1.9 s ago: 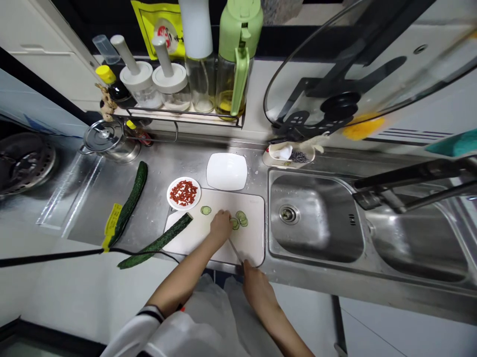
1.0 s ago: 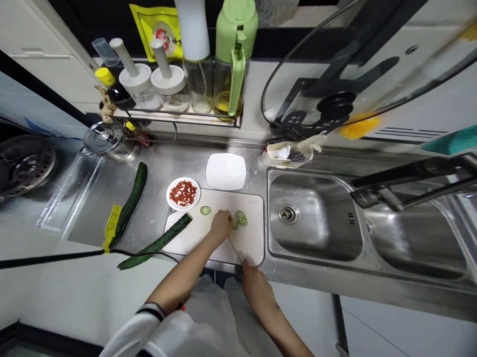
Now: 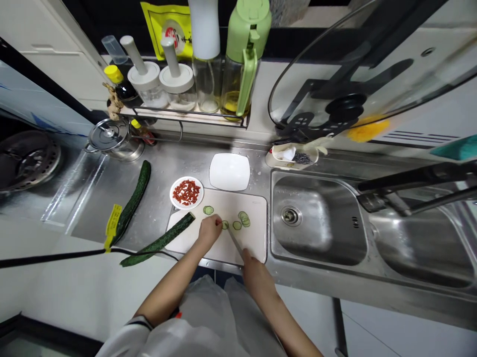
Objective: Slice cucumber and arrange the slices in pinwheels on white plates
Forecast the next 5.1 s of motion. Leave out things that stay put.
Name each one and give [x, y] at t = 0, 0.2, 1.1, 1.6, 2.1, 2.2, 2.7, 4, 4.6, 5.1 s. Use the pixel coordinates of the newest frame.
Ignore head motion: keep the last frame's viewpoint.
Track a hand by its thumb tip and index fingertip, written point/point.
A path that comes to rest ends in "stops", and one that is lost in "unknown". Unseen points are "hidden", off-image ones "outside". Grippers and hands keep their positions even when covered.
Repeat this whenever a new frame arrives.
kitchen knife with black handle: [238, 245] [238, 246] [239, 250] [240, 249] [241, 254] [242, 254] [242, 254] [238, 244] [240, 248] [240, 248]
cucumber slice: [225, 225] [225, 225] [225, 225] [211, 211] [210, 210] [210, 210] [210, 210] [210, 210] [210, 210] hidden
cucumber slice: [237, 225] [237, 225] [237, 225] [237, 225] [237, 225] [237, 225] [238, 225] [226, 225] [226, 225] [211, 211]
left hand: [220, 224]/[222, 224] [219, 224]/[222, 224] [218, 223]/[221, 223] [210, 213]/[211, 207] [234, 223]/[236, 222] [235, 223]/[237, 222] [235, 225]/[237, 223] [221, 223]/[223, 222] [221, 223]/[223, 224] [206, 212]/[208, 209]
right hand: [252, 267]/[244, 256] [251, 266]/[242, 254] [260, 278]/[247, 259] [260, 280]/[249, 260] [258, 278]/[248, 263] [259, 279]/[248, 263] [259, 279]/[248, 264] [253, 265]/[243, 251] [258, 277]/[248, 259] [258, 278]/[248, 258]

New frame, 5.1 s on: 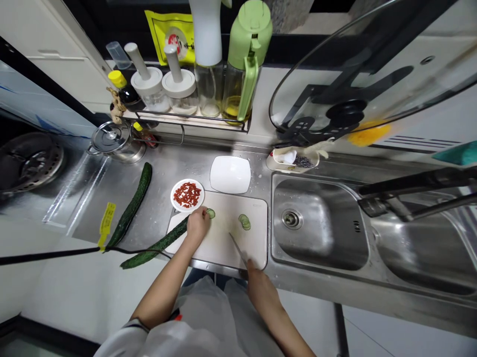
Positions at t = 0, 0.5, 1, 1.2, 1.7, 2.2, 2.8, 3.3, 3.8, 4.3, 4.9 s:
cucumber slice: hidden hidden [246, 221] [245, 221] [230, 225] [228, 226] [227, 227] [224, 222] [211, 213] stops
left hand: [207, 215]/[208, 211] [238, 219]/[239, 216] [242, 220]/[243, 220] [242, 221]/[244, 219] [225, 224]/[228, 225] [224, 226]/[225, 227] [223, 226]/[224, 227] [220, 222]/[221, 224] [205, 215]/[208, 212] [226, 217]/[229, 213] [244, 222]/[247, 220]
right hand: [258, 282]/[248, 261] [259, 281]/[249, 262] [259, 280]/[249, 263] [259, 280]/[249, 263] [262, 283]/[251, 267] [253, 270]/[244, 259] [251, 273]/[243, 255] [258, 284]/[249, 265] stops

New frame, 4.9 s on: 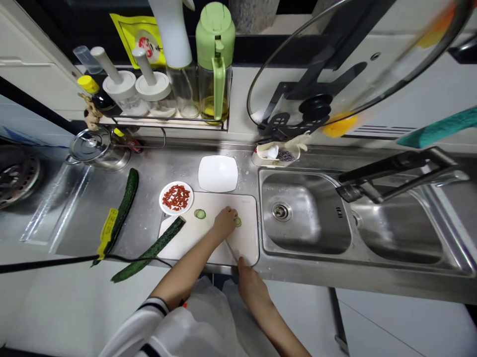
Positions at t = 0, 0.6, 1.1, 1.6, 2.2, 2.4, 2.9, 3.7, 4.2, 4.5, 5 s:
kitchen knife with black handle: [233, 253] [233, 253] [233, 250] [229, 244] [228, 243] [230, 246] [233, 249] [232, 251] [233, 252] [234, 253] [231, 247]
cucumber slice: [238, 221] [235, 220] [219, 225] [219, 226] [219, 226] [219, 225] [201, 214] stops
cucumber slice: [233, 215] [233, 215] [233, 215] [233, 215] [233, 215] [233, 215] [233, 215] [233, 215] [235, 216] [232, 216] [218, 223]
left hand: [234, 219]/[237, 217] [233, 221]/[234, 220] [214, 224]/[216, 226] [214, 224]/[215, 225] [213, 225]/[215, 225] [213, 225]/[216, 226] [199, 218]/[202, 218] [225, 215]/[227, 210] [231, 214]/[232, 214] [229, 216]/[232, 215] [213, 223]/[217, 223]
right hand: [250, 277]/[240, 261] [250, 276]/[241, 260] [253, 277]/[243, 263] [245, 266]/[236, 257] [243, 264]/[234, 253] [245, 269]/[236, 255] [251, 277]/[241, 261] [252, 278]/[241, 260] unknown

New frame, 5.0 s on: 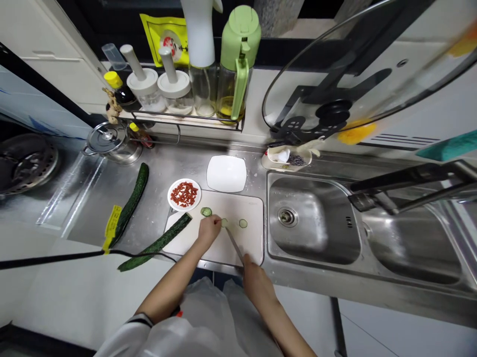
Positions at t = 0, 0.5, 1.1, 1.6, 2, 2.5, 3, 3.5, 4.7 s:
kitchen knife with black handle: [236, 247] [234, 238] [232, 236] [237, 245] [238, 245] [238, 245] [259, 227] [255, 222] [251, 244]
white squarish plate: [227, 174] [227, 174] [227, 174] [227, 174] [227, 174] [227, 174] [227, 174] [227, 174] [230, 188]
cucumber slice: [224, 222] [224, 221] [224, 221] [225, 223] [209, 211] [207, 211] [208, 211] hidden hidden
left hand: [219, 222]/[222, 222] [218, 220]/[223, 220] [219, 220]/[223, 221] [219, 221]/[222, 221] [206, 213]/[208, 214] [201, 213]/[204, 208] [207, 214]/[209, 208] [212, 203]/[211, 195] [216, 203]/[211, 196]
right hand: [254, 273]/[243, 262] [251, 258]/[242, 252] [249, 255]/[240, 249] [259, 271]/[247, 256] [258, 273]/[247, 256] [253, 269]/[246, 255] [254, 244]/[255, 229] [252, 242]/[252, 228] [249, 203]/[248, 200]

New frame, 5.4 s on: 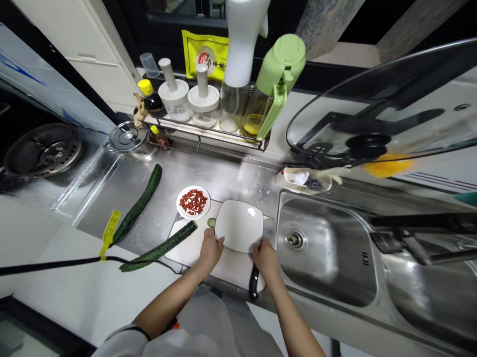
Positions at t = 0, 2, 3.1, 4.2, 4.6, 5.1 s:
cucumber slice: [211, 222] [235, 232] [243, 211] stops
left hand: [221, 238]/[217, 230] [239, 222]/[236, 235] [242, 208]/[243, 208] [240, 209]/[242, 205] [240, 209]/[242, 204] [220, 215]/[223, 206]
right hand: [258, 245]/[258, 241] [243, 231]/[239, 235] [246, 216]/[243, 218] [246, 224]/[243, 213] [245, 223]/[243, 212] [247, 232]/[244, 222]

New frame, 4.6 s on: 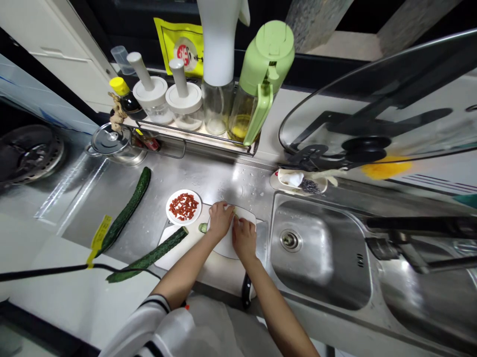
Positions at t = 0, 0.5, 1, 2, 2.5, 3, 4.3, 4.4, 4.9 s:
cucumber slice: [203, 227] [203, 227] [204, 227] [204, 226] [204, 229] [222, 238] [235, 212] stops
left hand: [232, 213]/[234, 208] [210, 221]/[213, 212] [201, 231]/[205, 224] [201, 229]/[204, 226] [200, 231]/[201, 230] [221, 235]/[221, 238] [229, 214]/[231, 214] stops
right hand: [237, 228]/[234, 216] [238, 237]/[235, 227] [233, 255]/[229, 245] [231, 256]/[227, 249] [229, 251]/[225, 245] [227, 237]/[224, 239] [244, 216]/[239, 215] [244, 214]/[238, 213] [241, 213]/[237, 213]

